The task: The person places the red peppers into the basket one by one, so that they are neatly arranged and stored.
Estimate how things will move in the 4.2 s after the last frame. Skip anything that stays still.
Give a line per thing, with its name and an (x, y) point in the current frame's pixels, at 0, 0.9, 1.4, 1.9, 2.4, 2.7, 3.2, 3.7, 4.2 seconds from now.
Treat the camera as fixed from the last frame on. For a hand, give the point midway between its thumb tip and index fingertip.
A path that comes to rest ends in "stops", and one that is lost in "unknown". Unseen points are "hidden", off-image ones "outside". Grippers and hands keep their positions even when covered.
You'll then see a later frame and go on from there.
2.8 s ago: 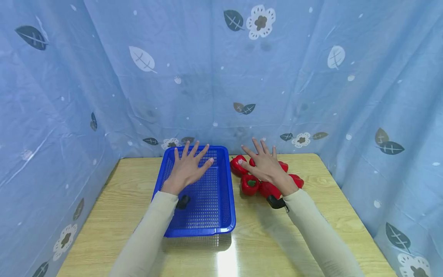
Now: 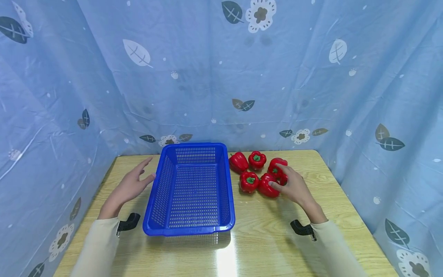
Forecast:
red bell pepper: (269, 185) (269, 185) (269, 185) (269, 184) (269, 183) (270, 178) (268, 171) (260, 164) (248, 161)
left hand: (153, 165) (153, 179) (155, 181) stops
right hand: (274, 175) (270, 179) (270, 180) (268, 182) (268, 181) (272, 176) (269, 170) (263, 164) (252, 160)

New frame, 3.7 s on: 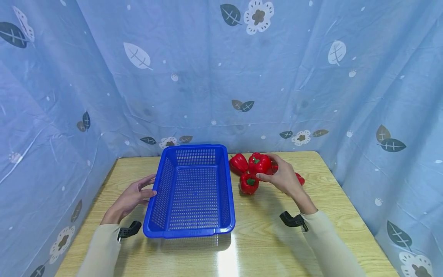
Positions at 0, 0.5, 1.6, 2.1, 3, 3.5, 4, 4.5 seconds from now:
red bell pepper: (260, 165) (248, 162) (206, 153) (189, 154) (183, 160) (183, 165) (182, 167) (183, 169)
right hand: (262, 165) (252, 161) (209, 153) (193, 154) (186, 159) (185, 165) stops

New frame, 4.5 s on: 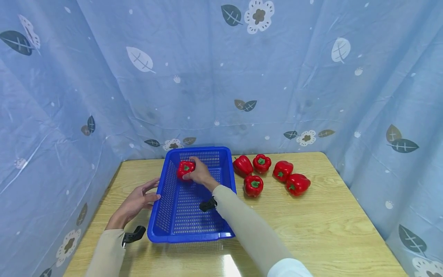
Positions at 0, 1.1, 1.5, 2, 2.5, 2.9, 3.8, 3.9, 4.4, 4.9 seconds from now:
right hand: (187, 168) (190, 156) (203, 157) (229, 160) (249, 166) (257, 171) (257, 182) (256, 183) stops

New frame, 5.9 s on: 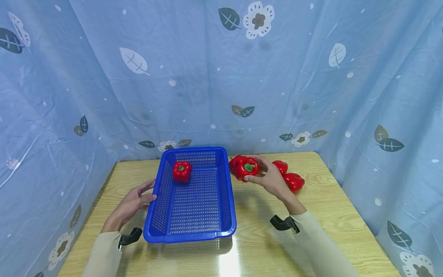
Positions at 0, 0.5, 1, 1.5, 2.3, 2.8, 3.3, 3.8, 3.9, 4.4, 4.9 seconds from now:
red bell pepper: (246, 168) (233, 164) (219, 162) (205, 163) (200, 163) (201, 169) (200, 171) stops
right hand: (248, 168) (236, 163) (220, 160) (205, 160) (200, 160) (202, 166) (200, 168) (201, 170) (201, 170) (201, 165) (201, 162)

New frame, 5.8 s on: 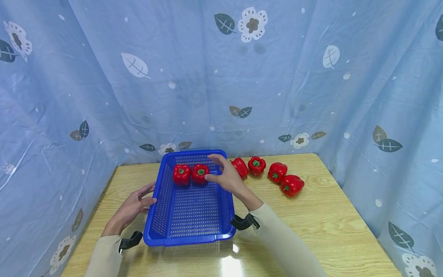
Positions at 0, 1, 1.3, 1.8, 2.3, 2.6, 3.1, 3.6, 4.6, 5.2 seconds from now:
right hand: (207, 167) (231, 169) (240, 169) (258, 172) (275, 174) (284, 175) (293, 180) (294, 182) (294, 185) (291, 185)

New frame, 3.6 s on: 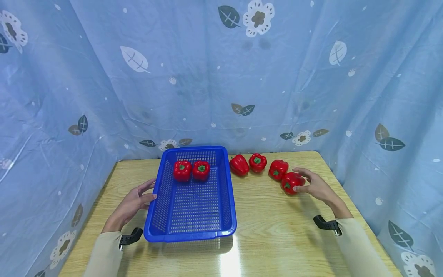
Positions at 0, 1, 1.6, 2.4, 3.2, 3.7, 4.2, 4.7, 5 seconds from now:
red bell pepper: (293, 182) (293, 183) (293, 185) (289, 179) (279, 171) (269, 169) (258, 167) (243, 169) (233, 171)
right hand: (295, 180) (294, 183) (292, 184) (289, 177) (281, 170) (272, 168) (262, 166) (246, 168) (236, 169)

